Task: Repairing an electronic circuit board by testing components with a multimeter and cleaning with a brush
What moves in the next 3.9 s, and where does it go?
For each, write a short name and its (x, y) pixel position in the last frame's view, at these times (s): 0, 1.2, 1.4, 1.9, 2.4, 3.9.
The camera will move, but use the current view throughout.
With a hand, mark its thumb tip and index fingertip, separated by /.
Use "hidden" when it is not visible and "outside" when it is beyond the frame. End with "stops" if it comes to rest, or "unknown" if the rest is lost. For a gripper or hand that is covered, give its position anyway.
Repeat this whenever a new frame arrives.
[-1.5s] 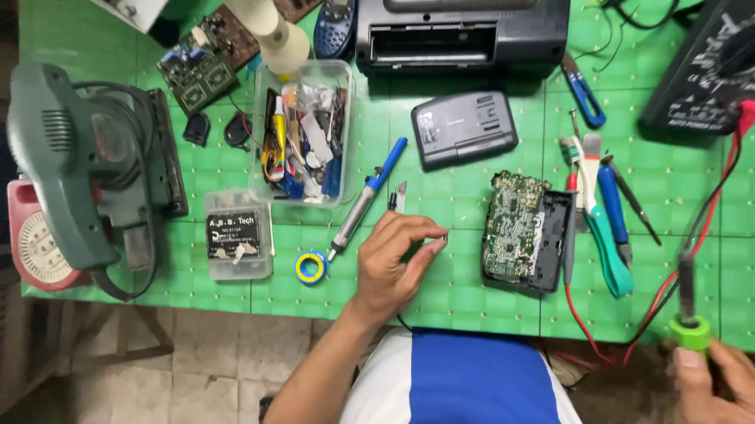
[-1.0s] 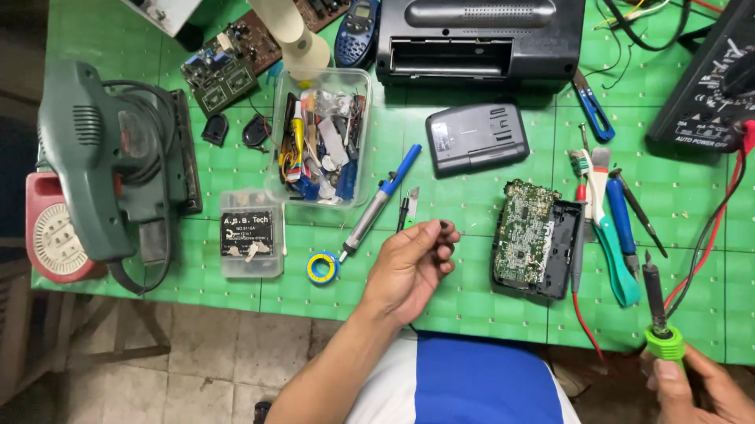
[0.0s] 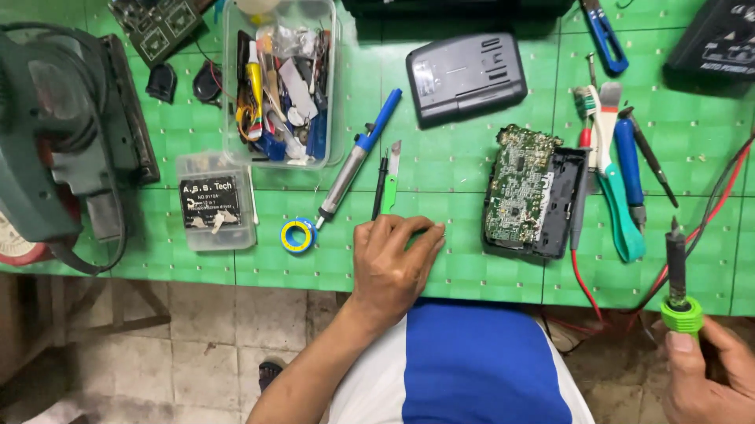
green-handled soldering iron: (681, 314) (545, 317) (543, 316) (539, 312) (542, 310) (569, 312)
left hand: (443, 233)/(443, 227) (438, 238)/(434, 228) (434, 251)/(432, 241) (440, 253)/(438, 240) (440, 252)/(440, 234) (286, 89)/(296, 67)
right hand: (682, 330)/(693, 309) (562, 320)/(557, 304) (561, 321)/(558, 304) (559, 317)/(556, 301) (560, 315)/(560, 300) (582, 329)/(582, 297)

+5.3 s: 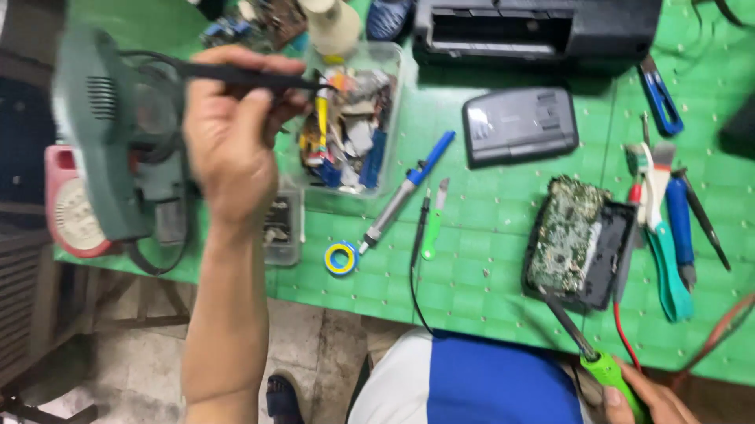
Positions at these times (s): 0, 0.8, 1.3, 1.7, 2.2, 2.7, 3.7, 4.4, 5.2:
green-handled soldering iron: (599, 366) (592, 370) (589, 370) (587, 369) (584, 366) (582, 364) (564, 355) (557, 353) (556, 352)
black tweezers: (254, 79) (439, 286) stops
left hand: (266, 91)/(251, 68) (452, 294)/(451, 280) (454, 295)/(453, 286) (457, 294)/(456, 285) (456, 292)/(455, 285) (454, 289)/(455, 284) stops
right hand: (613, 389)/(617, 354) (608, 379)/(607, 357) (606, 377)/(606, 357) (604, 376)/(606, 356) (598, 373)/(601, 354) (596, 372)/(599, 351) (577, 366)/(583, 348) (573, 365)/(576, 346) (569, 363)/(573, 347)

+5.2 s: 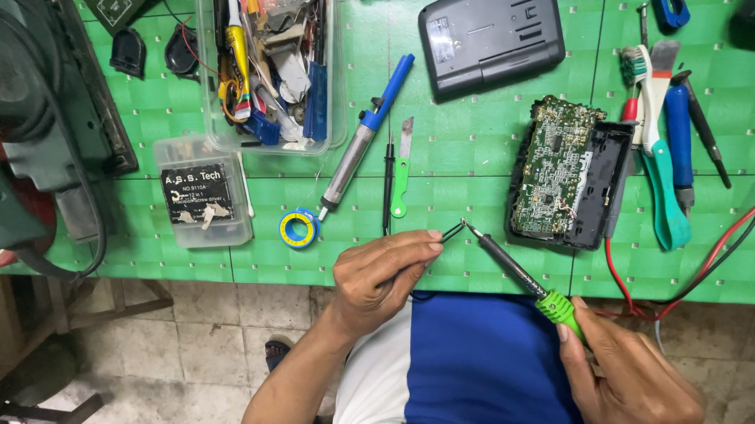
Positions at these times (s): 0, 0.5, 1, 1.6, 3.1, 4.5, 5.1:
green-handled soldering iron: (554, 306) (562, 307) (555, 306) (559, 305) (558, 309) (641, 334) outside
black tweezers: (422, 251) (422, 251) (422, 251) (422, 251) (423, 252) (410, 254) (398, 248)
left hand: (430, 255)/(437, 249) (428, 254)/(437, 250) (430, 254)/(437, 251) (429, 253)/(438, 250) (430, 256)/(439, 252) (422, 257)/(420, 253) (408, 239)/(401, 238)
right hand: (569, 316)/(573, 299) (577, 320)/(581, 303) (571, 316)/(575, 298) (574, 317)/(579, 298) (573, 321)/(578, 302) (655, 367)/(652, 317) outside

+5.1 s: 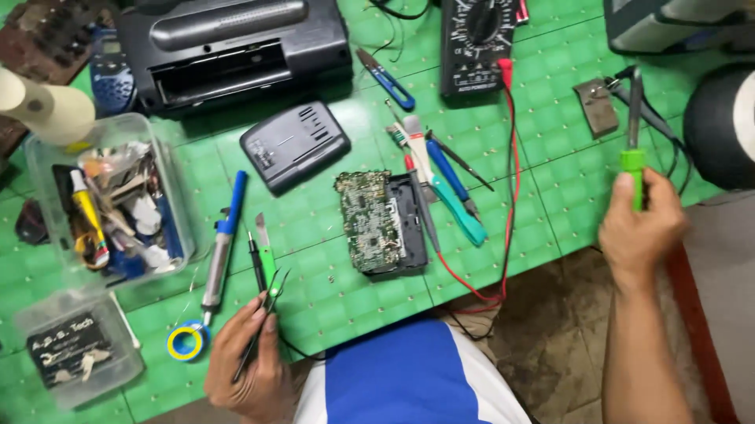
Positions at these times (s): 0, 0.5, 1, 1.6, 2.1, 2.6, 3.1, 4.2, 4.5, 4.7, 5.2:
green-handled soldering iron: (634, 161) (612, 141) (615, 136) (615, 136) (615, 136) (615, 136) (615, 136) hidden hidden hidden hidden
black tweezers: (261, 323) (261, 324) (267, 323) (270, 329) (274, 309) (278, 313) (271, 309) (219, 335) (228, 327) (231, 325) (257, 292)
red and grey multimeter probe: (422, 206) (422, 206) (422, 206) (422, 206) (420, 197) (430, 194) (572, 221) (325, 358) (299, 349) (311, 359) (368, 380)
black multimeter probe: (257, 266) (257, 266) (257, 266) (257, 266) (257, 266) (257, 266) (257, 266) (257, 266) (267, 292) (280, 300) (321, 323)
left hand: (269, 311)/(260, 313) (269, 317)/(260, 315) (274, 315)/(265, 314) (273, 311)/(268, 309) (281, 310)/(273, 306) (283, 314)/(275, 307) (278, 310)/(273, 304) (221, 352)/(211, 345) (233, 347)/(226, 338) (236, 345)/(233, 333) (287, 319)/(263, 308)
right hand: (630, 178)/(639, 171) (606, 163)/(629, 145) (592, 175)/(593, 165) (430, 190)/(443, 188) (428, 215)/(438, 192) (439, 214)/(433, 186) (550, 230)/(543, 231) (314, 366)/(290, 335) (286, 355)/(265, 325) (303, 355)/(287, 345) (342, 372)/(330, 369)

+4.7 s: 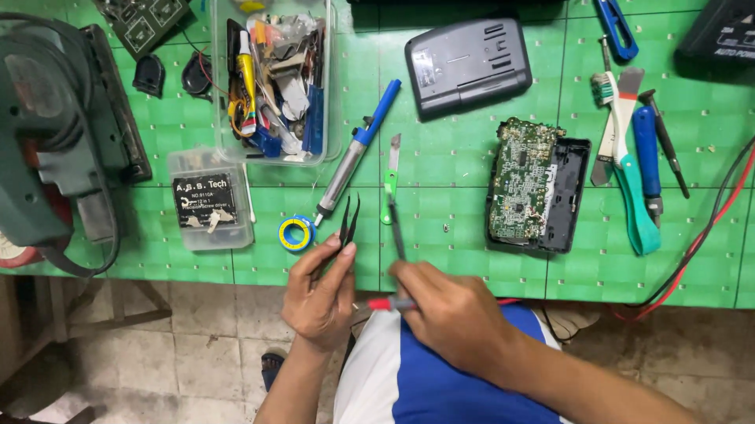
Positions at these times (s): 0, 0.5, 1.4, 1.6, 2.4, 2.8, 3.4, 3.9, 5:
black tweezers: (342, 239) (374, 218) stops
red and grey multimeter probe: (410, 304) (468, 350) (451, 268) (455, 261) (504, 335) (506, 317) (503, 304) stops
black multimeter probe: (398, 234) (436, 275) (380, 280) (372, 281) (392, 275) (402, 260) stops
left hand: (345, 261)/(349, 250) (399, 256)/(384, 237) (393, 269)/(391, 258) (385, 271)/(381, 259) (408, 267)/(409, 254) (419, 255)/(421, 243) (426, 250)/(424, 241) stops
right hand: (404, 297)/(394, 281) (442, 330)/(432, 323) (452, 272)/(441, 219) (444, 244)/(448, 241) (506, 317)/(481, 306) (478, 290)/(484, 271) (476, 277)/(482, 262) stops

